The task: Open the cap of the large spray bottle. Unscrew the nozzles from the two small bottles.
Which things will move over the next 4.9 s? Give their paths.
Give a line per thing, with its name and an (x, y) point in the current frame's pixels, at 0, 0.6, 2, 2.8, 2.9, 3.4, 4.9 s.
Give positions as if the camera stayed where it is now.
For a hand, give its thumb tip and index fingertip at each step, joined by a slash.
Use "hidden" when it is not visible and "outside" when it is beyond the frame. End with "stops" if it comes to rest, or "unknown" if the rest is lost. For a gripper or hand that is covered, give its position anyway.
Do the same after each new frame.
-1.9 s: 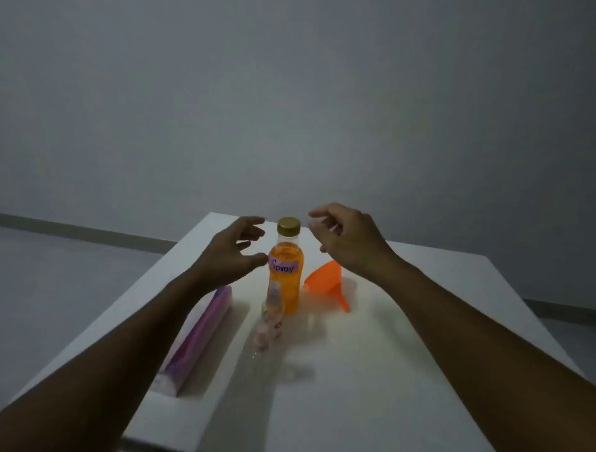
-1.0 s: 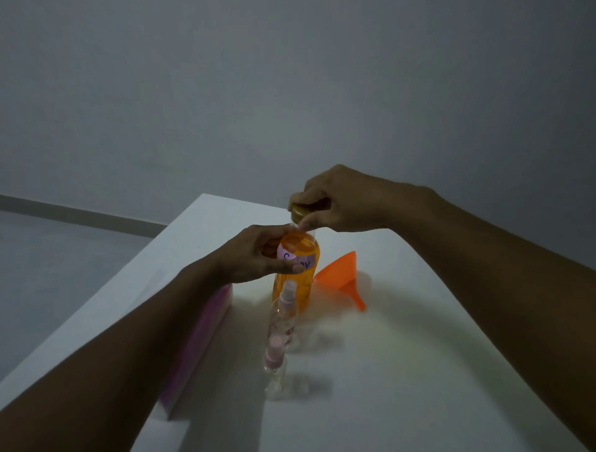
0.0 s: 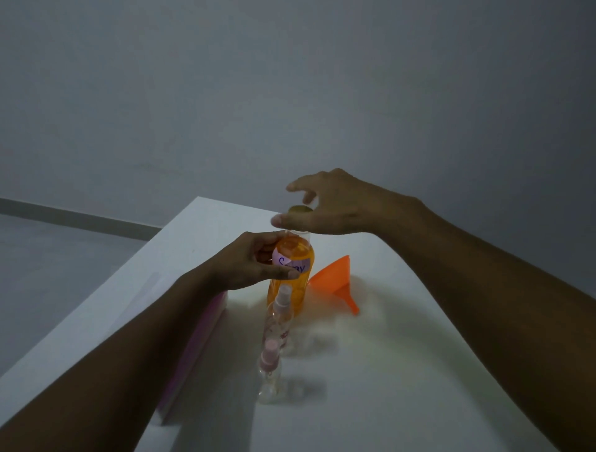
gold bottle cap: (300, 212) (343, 224) (324, 318) stops
small clear bottle with red pattern: (277, 326) (277, 326) (304, 317) (412, 401) (425, 411) (417, 380) (419, 373)
pale pink spray nozzle with tube: (283, 296) (283, 296) (297, 271) (433, 369) (451, 384) (455, 380) (498, 387)
left hand: (295, 271)/(301, 246) (292, 277)/(299, 241) (316, 283)/(300, 282) (441, 364)/(413, 325) (452, 372)/(426, 332) (439, 396)/(426, 365) (433, 386)/(412, 351)
right hand: (278, 222)/(292, 202) (333, 248)/(340, 224) (367, 384)/(360, 347) (449, 391)/(438, 375) (455, 389)/(446, 385) (455, 376)/(448, 376) (492, 391)/(479, 368)

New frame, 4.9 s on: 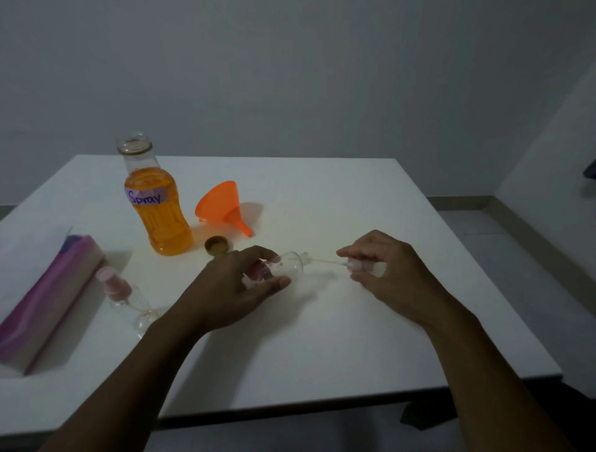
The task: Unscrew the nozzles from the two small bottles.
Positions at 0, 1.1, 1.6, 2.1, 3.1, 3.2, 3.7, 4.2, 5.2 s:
small clear bottle with red pattern: (277, 268) (426, 261) (412, 262) stops
pale pink spray nozzle with tube: (359, 266) (445, 244) (436, 246) stops
small plain clear bottle: (140, 316) (140, 316) (140, 316) (140, 316) (251, 301) (254, 299) (254, 297) (266, 298) (271, 275)
pink spray nozzle with tube: (114, 284) (114, 284) (114, 284) (114, 284) (288, 296) (294, 292) (301, 290) (309, 291) (351, 252)
left hand: (286, 275)/(280, 253) (438, 281)/(418, 252) (370, 300)/(370, 279) (153, 341)/(123, 328) (266, 316)/(260, 281) (267, 314)/(262, 279) (269, 314)/(269, 280) (280, 311)/(278, 276) (278, 299)/(273, 270)
right hand: (352, 269)/(340, 253) (445, 243)/(450, 237) (480, 280)/(482, 262) (279, 330)/(273, 290) (277, 299)/(278, 286) (280, 293)/(280, 290) (300, 285)/(296, 267) (305, 273)/(299, 284) (350, 253)/(346, 236)

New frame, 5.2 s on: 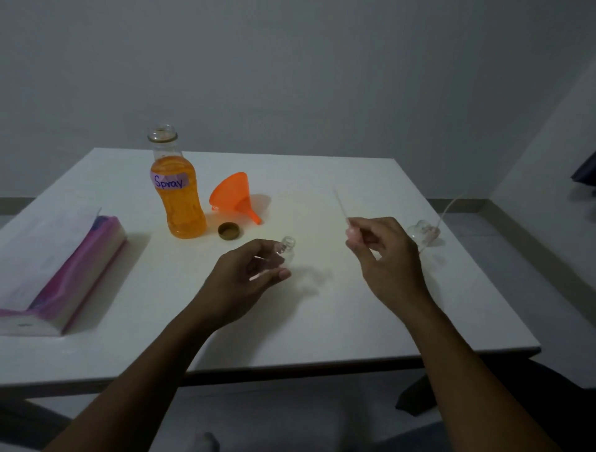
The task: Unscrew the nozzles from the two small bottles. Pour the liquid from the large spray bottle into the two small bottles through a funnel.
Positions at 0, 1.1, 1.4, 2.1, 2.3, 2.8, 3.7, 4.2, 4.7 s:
large bottle labeled Spray: (176, 185) (176, 185) (176, 185) (178, 186) (173, 185) (175, 199) (224, 216) (240, 186) (242, 178)
orange funnel: (234, 196) (234, 196) (234, 196) (232, 193) (230, 190) (271, 148) (325, 199) (319, 206) (319, 206)
small plain clear bottle: (281, 253) (313, 255) stops
left hand: (289, 272)/(283, 248) (300, 294)/(289, 253) (210, 254)/(201, 230) (198, 189)/(164, 168) (191, 187)/(157, 169) (197, 207)/(163, 178) (244, 229)/(220, 193) (247, 220)/(239, 165) (234, 205)/(244, 147)
right hand: (352, 235)/(350, 220) (364, 262)/(365, 243) (311, 285)/(303, 271) (213, 203)/(251, 170) (209, 196)/(246, 164) (249, 166)/(299, 115) (312, 221)/(350, 172) (306, 231)/(339, 180) (307, 231)/(340, 178)

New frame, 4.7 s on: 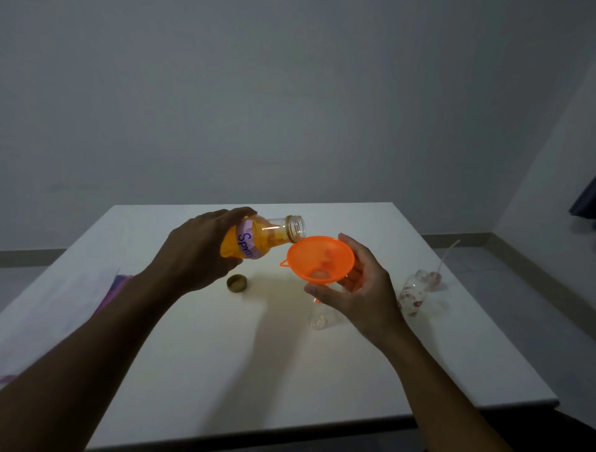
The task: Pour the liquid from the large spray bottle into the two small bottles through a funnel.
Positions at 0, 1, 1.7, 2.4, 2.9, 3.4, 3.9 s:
large bottle labeled Spray: (250, 238) (256, 239) (257, 238) (257, 239) (256, 240) (255, 243) (271, 232)
orange funnel: (320, 263) (321, 264) (322, 262) (323, 261) (324, 256) (323, 256) (373, 223)
left hand: (242, 263)/(251, 211) (244, 260)/(259, 211) (242, 256)/(259, 209) (243, 256)/(258, 209) (250, 265)/(255, 213) (256, 269)/(254, 223) (274, 258)/(268, 212)
right hand: (311, 289)/(339, 235) (312, 290)/(338, 236) (313, 289)/(340, 235) (313, 287)/(340, 235) (315, 280)/(343, 229) (316, 277)/(344, 226) (366, 247)/(396, 201)

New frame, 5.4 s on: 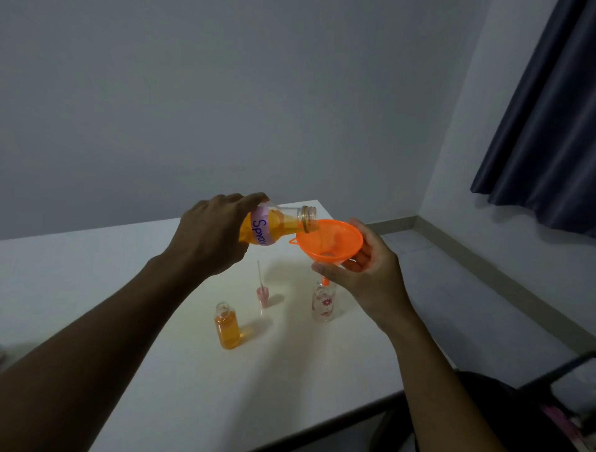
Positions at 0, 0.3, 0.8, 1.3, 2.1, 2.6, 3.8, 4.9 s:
large bottle labeled Spray: (263, 225) (261, 223) (260, 224) (259, 224) (260, 223) (260, 223) (262, 223) (231, 231)
orange funnel: (329, 244) (327, 244) (328, 243) (328, 243) (328, 243) (328, 243) (330, 242) (331, 232)
left hand: (250, 240)/(263, 196) (246, 236)/(261, 192) (244, 236)/(261, 192) (242, 234)/(260, 190) (244, 235)/(261, 190) (245, 235)/(262, 191) (249, 236)/(264, 191) (240, 262)/(228, 211)
right hand: (318, 267)/(348, 220) (318, 267)/(346, 219) (318, 265)/(347, 219) (319, 265)/(348, 218) (318, 265)/(348, 218) (319, 264)/(347, 218) (320, 262)/(349, 217) (323, 251)/(357, 206)

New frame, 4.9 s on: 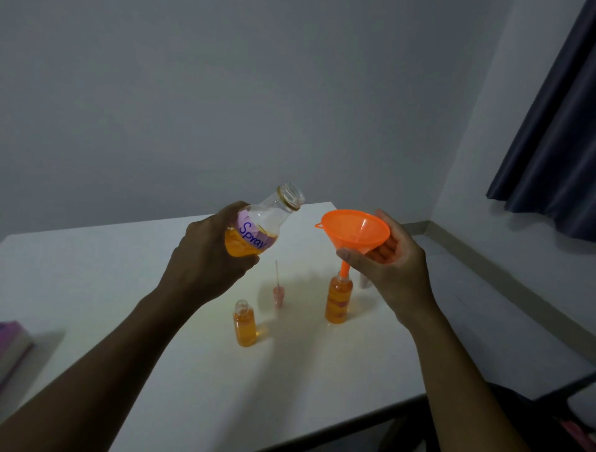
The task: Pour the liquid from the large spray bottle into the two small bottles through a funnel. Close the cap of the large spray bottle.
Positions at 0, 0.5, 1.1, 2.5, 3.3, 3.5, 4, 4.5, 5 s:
large bottle labeled Spray: (253, 230) (174, 232) (68, 274) (81, 279) (85, 279) (85, 279) (88, 278) (91, 279) (78, 280)
gold bottle cap: hidden (158, 311) (158, 311) (136, 293) (49, 229) (38, 230) (34, 228) (30, 226) (34, 230)
orange funnel: (353, 234) (314, 194) (157, 263) (131, 277) stops
left hand: (261, 261)/(251, 211) (190, 250)/(161, 210) (95, 274)/(53, 251) (101, 307)/(81, 293) (98, 307)/(81, 292) (99, 307)/(80, 292) (100, 306)/(85, 294) (108, 311)/(96, 300) (111, 326)/(54, 303)
right hand: (344, 253)/(377, 209) (291, 208)/(326, 174) (129, 269)/(175, 232) (121, 282)/(131, 266) (65, 235)/(28, 221) (33, 242)/(63, 226) (12, 221)/(67, 218) (20, 228)/(77, 227) (146, 232)/(146, 236)

